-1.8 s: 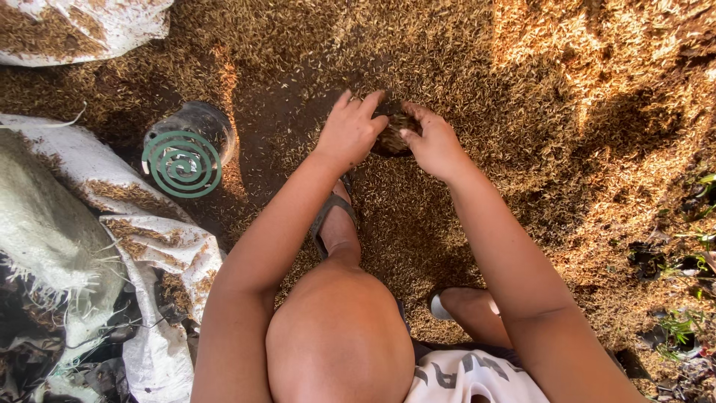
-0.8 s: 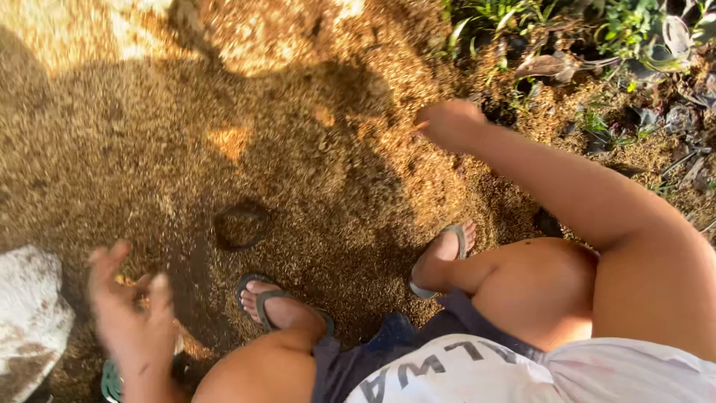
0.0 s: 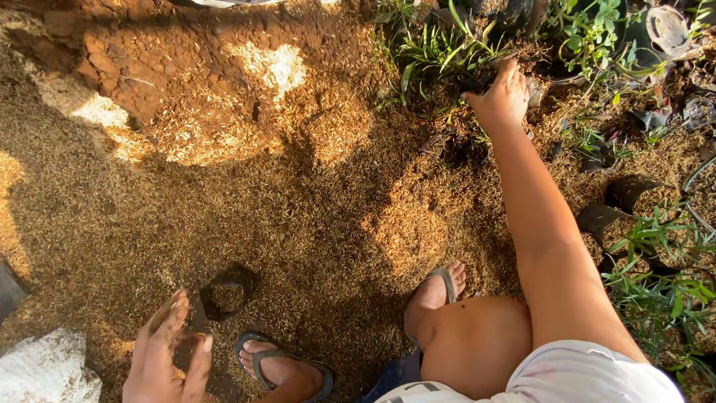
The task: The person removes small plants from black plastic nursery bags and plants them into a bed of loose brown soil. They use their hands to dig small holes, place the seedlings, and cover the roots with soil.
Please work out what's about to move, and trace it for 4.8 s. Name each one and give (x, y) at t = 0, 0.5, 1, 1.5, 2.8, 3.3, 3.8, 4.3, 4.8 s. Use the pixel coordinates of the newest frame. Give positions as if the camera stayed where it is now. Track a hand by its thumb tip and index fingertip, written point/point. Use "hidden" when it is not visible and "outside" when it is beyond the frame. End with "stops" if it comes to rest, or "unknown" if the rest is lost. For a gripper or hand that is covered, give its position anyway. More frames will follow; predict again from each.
green narrow-leaved seedling: (450, 54) (467, 52) (464, 67) (385, 130) (164, 328) (237, 323) (334, 336) (288, 339) (249, 326)
small black plastic nursery bag: (479, 82) (480, 91) (483, 98) (404, 171) (242, 301) (285, 283) (255, 303) (264, 318) (259, 327)
left hand: (207, 335)/(179, 297) (210, 332)/(187, 301) (204, 339)/(187, 303) (239, 354)/(218, 314) (241, 341)/(222, 306) (273, 334)/(266, 298) (217, 379)/(236, 315) (224, 336)/(269, 304) (198, 357)/(252, 301)
right hand: (466, 96)/(504, 64) (464, 111)/(509, 78) (465, 113)/(508, 76) (415, 188)/(427, 140) (385, 317)/(382, 300) outside/(349, 338) (263, 344)/(271, 290) (249, 402)/(255, 317) outside/(250, 300)

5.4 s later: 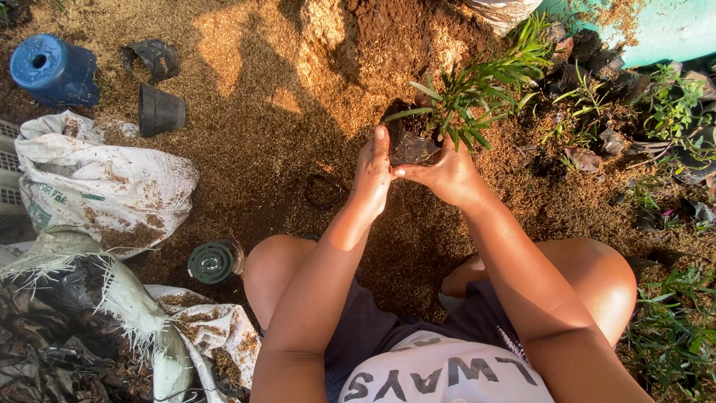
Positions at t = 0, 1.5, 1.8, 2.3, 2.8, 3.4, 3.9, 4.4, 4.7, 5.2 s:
larger black plastic planting bag: (324, 191) (324, 191) (324, 191) (324, 191) (324, 191) (324, 191) (324, 191) (345, 190) stops
green narrow-leaved seedling: (470, 95) (548, 132) (539, 135) (514, 133) (499, 141) (440, 141) (359, 152) (329, 167) (337, 177) (327, 187)
small black plastic nursery bag: (409, 137) (479, 123) (478, 119) (477, 95) (307, 110) hidden hidden hidden hidden hidden
left hand: (380, 130)/(407, 127) (467, 138)/(456, 126) (465, 119)/(461, 113) (453, 72)/(454, 64) (314, 117)/(302, 114) outside (298, 263)/(294, 257) (339, 195)/(329, 188) stops
right hand: (397, 172)/(434, 116) (501, 99)/(481, 93) (496, 102)/(478, 89) (494, 113)/(465, 98) (491, 118)/(462, 111) (411, 149)/(415, 135) (346, 189)/(351, 174) (351, 195)/(349, 176) stops

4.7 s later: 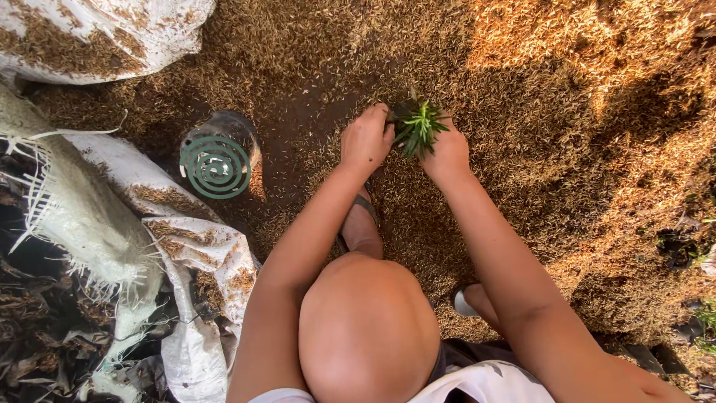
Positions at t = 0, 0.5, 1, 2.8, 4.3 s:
larger black plastic planting bag: (405, 127) (399, 126) (413, 124) (430, 145) (430, 145)
green narrow-leaved seedling: (420, 129) (396, 135) (413, 126) (435, 146) (435, 146)
left hand: (388, 128)/(385, 116) (388, 127)/(386, 114) (393, 137)/(374, 107) (347, 211)/(347, 204) (412, 183)/(409, 181)
right hand: (416, 138)/(418, 119) (412, 139)/(417, 114) (429, 144)/(439, 123) outside (420, 186)/(422, 183)

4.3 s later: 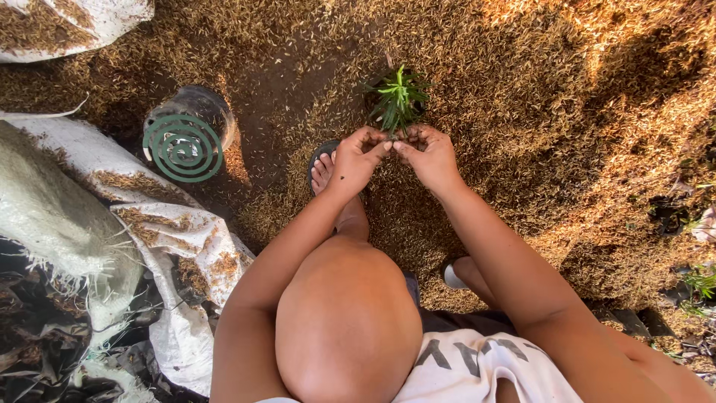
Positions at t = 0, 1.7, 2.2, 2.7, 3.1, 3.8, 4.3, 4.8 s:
larger black plastic planting bag: (397, 101) (397, 101) (397, 101) (397, 101) (397, 101) (406, 84) (399, 82) (398, 85)
left hand: (389, 144)/(386, 141) (330, 126)/(322, 104) (312, 147)/(303, 125) (354, 145)/(350, 136) (400, 170)/(396, 161) (373, 101)/(370, 92) (365, 107)/(369, 102) (384, 129)/(379, 121)
right hand: (397, 146)/(399, 143) outside unknown

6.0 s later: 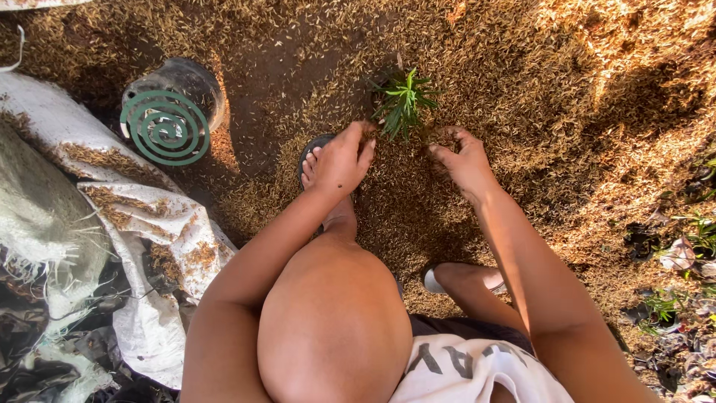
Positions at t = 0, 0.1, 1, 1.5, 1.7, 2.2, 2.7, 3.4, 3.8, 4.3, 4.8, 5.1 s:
larger black plastic planting bag: (395, 97) (395, 97) (395, 97) (373, 104) (377, 103) (391, 96) (404, 102) (399, 123) (394, 117) (402, 108) (401, 114) (401, 114)
green narrow-leaved seedling: (405, 102) (405, 102) (405, 102) (405, 102) (405, 102) (405, 102) (405, 102) (406, 123) (397, 126) (397, 126) (397, 126) (383, 107)
left hand: (373, 146)/(371, 132) (378, 155)/(377, 143) (379, 122)/(394, 87) (347, 127)/(348, 106) (358, 111)/(351, 87) (374, 89)/(370, 69) (399, 79)/(400, 65) (378, 138)/(369, 145) (366, 97)/(359, 84) (396, 83)/(396, 72) (382, 139)/(355, 82) (399, 115)/(386, 80)
right hand: (436, 150)/(437, 138) (430, 143)/(429, 137) (452, 118)/(450, 96) (377, 82)/(365, 88) (383, 93)/(375, 89) (422, 75)/(415, 86) (416, 99)/(418, 88) (409, 155)/(417, 160) (424, 146)/(430, 150) (433, 113)/(413, 97) (418, 151)/(421, 109) (435, 133)/(436, 124)

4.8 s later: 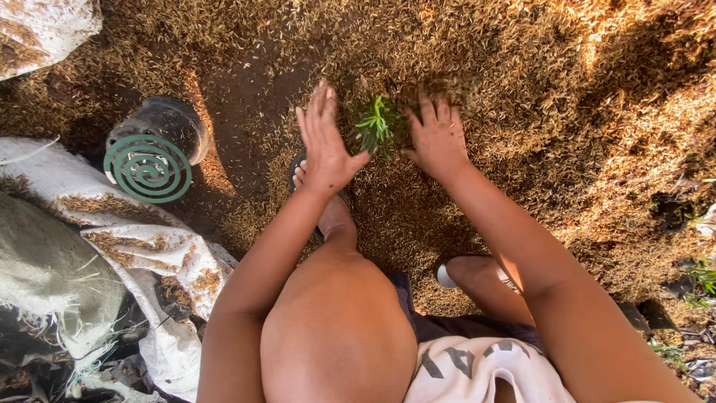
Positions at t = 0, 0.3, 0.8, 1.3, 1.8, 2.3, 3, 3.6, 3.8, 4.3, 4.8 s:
green narrow-leaved seedling: (376, 123) (365, 107) (368, 107) (383, 123) (383, 123) (391, 121) (380, 125) (373, 128) (390, 127) (384, 130) (384, 134)
left hand: (370, 139)/(333, 87) (384, 113)/(366, 79) (378, 112)/(368, 91) (346, 100)/(346, 67) (392, 80)/(387, 77) (384, 143)/(389, 146) (359, 133)/(351, 135) (352, 106)/(346, 100) (358, 99)/(352, 89) (374, 90)/(373, 80) (372, 92)/(375, 91)
right hand: (411, 145)/(408, 103) (424, 126)/(426, 116) (417, 112)/(422, 81) (423, 112)/(422, 91) (411, 113)/(403, 102) (405, 155)/(409, 142) (386, 157)/(392, 156) (374, 105)/(373, 94) (379, 94)/(376, 94) (407, 118)/(393, 103) (441, 57)/(438, 48)

